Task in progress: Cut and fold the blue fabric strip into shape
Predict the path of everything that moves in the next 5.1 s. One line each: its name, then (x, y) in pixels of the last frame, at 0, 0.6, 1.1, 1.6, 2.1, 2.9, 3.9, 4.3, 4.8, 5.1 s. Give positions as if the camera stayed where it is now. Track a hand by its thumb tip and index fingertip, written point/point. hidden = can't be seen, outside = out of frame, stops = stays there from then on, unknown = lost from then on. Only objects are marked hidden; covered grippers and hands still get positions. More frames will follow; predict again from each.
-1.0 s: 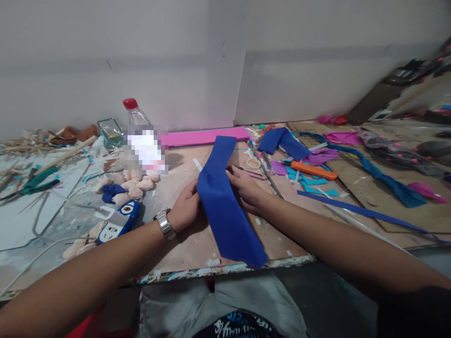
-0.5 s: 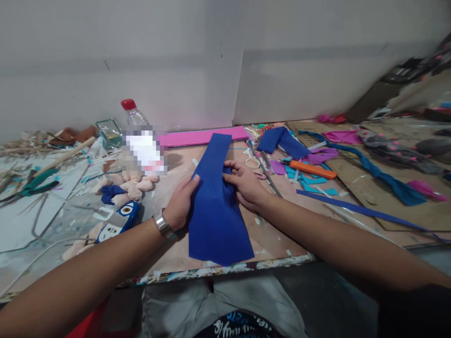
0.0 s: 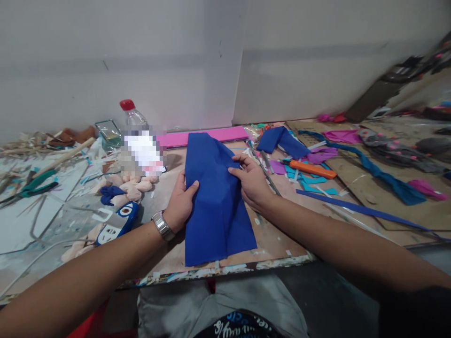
wide blue fabric strip: (215, 195) (218, 194) (216, 188) (214, 189) (212, 189) (209, 185) stops
pink-handled thread snips: hidden hidden hidden hidden (241, 170) (242, 169) (243, 165) (243, 159) (247, 152) (245, 151)
left hand: (200, 179)/(196, 168) (200, 189)/(198, 168) (202, 190)/(195, 168) (199, 187)/(193, 167) (201, 185)/(195, 169) (202, 186)/(197, 170) (202, 190)/(203, 177) (206, 190)/(200, 172) (206, 192)/(197, 171) (205, 190)/(195, 171)
right hand: (229, 169)/(233, 159) (228, 167)/(225, 154) (227, 172)/(225, 152) unknown

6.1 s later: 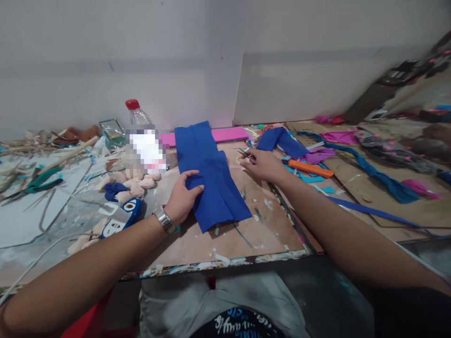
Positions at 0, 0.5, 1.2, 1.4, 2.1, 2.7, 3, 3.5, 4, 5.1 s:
wide blue fabric strip: (209, 177) (206, 176) (204, 174) (205, 172) (203, 167) (203, 166) (203, 166) (205, 166) (204, 165) (208, 164)
pink-handled thread snips: (247, 156) (236, 166) (229, 178) (230, 177) (236, 168) (234, 168) (234, 168) (234, 168) (236, 165) hidden
left hand: (205, 185)/(197, 171) (204, 186)/(187, 166) (208, 182)/(174, 157) (204, 177)/(176, 158) (201, 174)/(200, 169) (202, 173)/(201, 168) (200, 171)/(201, 168) (203, 169)/(208, 172) (214, 187)/(207, 177) (209, 180)/(181, 154)
right hand: (241, 162)/(241, 161) (224, 174)/(224, 169) (216, 191)/(221, 183) (217, 187)/(222, 181) (223, 174)/(229, 173) (222, 179)/(230, 174) (222, 179)/(229, 174) (221, 177)/(230, 174) (221, 175)/(231, 172) unknown

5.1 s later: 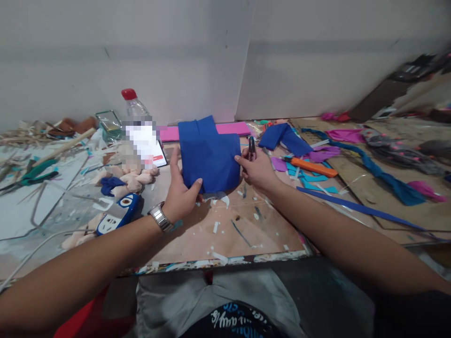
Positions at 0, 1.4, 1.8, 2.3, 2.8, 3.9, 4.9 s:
wide blue fabric strip: (208, 160) (205, 152) (205, 152) (204, 152) (195, 151) (196, 153) (198, 154)
pink-handled thread snips: hidden (241, 157) (209, 213) (211, 210) (220, 202) (222, 200) (223, 198)
left hand: (208, 177)/(180, 149) (202, 175)/(193, 153) (200, 177)/(193, 153) (200, 179)/(193, 155) (195, 174)/(185, 149) (194, 177)/(187, 153) (202, 180)/(191, 154)

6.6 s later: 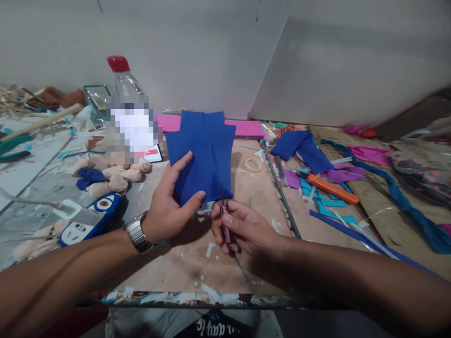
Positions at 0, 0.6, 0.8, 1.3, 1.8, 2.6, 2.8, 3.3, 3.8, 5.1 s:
left hand: (203, 191)/(192, 154) (198, 186)/(189, 153) (197, 185)/(188, 152) (196, 185)/(187, 153) stops
right hand: (220, 211)/(214, 215) (223, 207)/(215, 217) (222, 209)/(216, 218) (221, 208)/(216, 220) (221, 207)/(218, 220) (220, 207)/(219, 222) stops

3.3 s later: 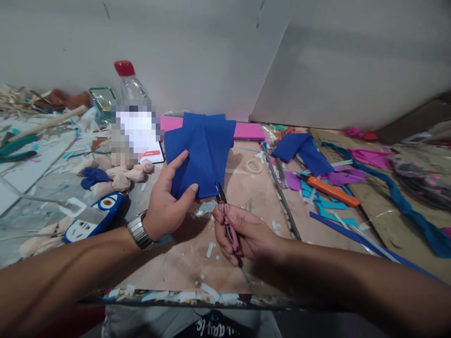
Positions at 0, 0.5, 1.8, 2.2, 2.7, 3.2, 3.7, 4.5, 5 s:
pink-handled thread snips: (228, 220) (227, 222) (227, 223) (227, 223) (226, 220) (226, 226) (223, 229) stops
left hand: (195, 184)/(187, 152) (195, 184)/(187, 151) (195, 185)/(188, 152) (195, 184)/(187, 152) (195, 185)/(189, 154) (191, 181)/(184, 149) (196, 181)/(181, 147) stops
right hand: (225, 208)/(218, 221) (223, 211)/(219, 224) (222, 211)/(220, 224) (222, 211)/(220, 224) (224, 210)/(220, 224) (224, 215)/(220, 230) (220, 218)/(218, 233) (223, 216)/(215, 231) (216, 218)/(208, 231)

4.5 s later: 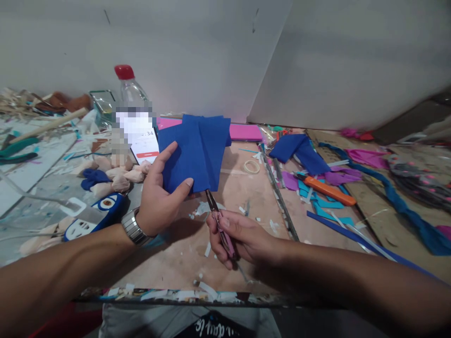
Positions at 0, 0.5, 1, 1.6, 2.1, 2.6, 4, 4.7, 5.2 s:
wide blue fabric strip: (195, 155) (196, 156) (194, 155) (198, 157) (208, 162) (203, 161) stops
pink-handled thread snips: (221, 226) (218, 227) (218, 222) (222, 217) (225, 221) (223, 223) (226, 218) stops
left hand: (192, 177)/(178, 143) (193, 180)/(179, 146) (195, 180)/(181, 145) (192, 180)/(182, 148) (193, 187)/(187, 154) (192, 184)/(186, 152) (199, 191)/(192, 158) (200, 191)/(196, 161) (199, 188)/(192, 157)
right hand: (220, 215)/(213, 230) (214, 216)/(206, 230) (213, 211)/(204, 222) (218, 205)/(209, 215) (223, 208)/(211, 218) (209, 216)/(208, 216) (223, 205)/(209, 218) (225, 201)/(214, 215) (224, 201)/(218, 218)

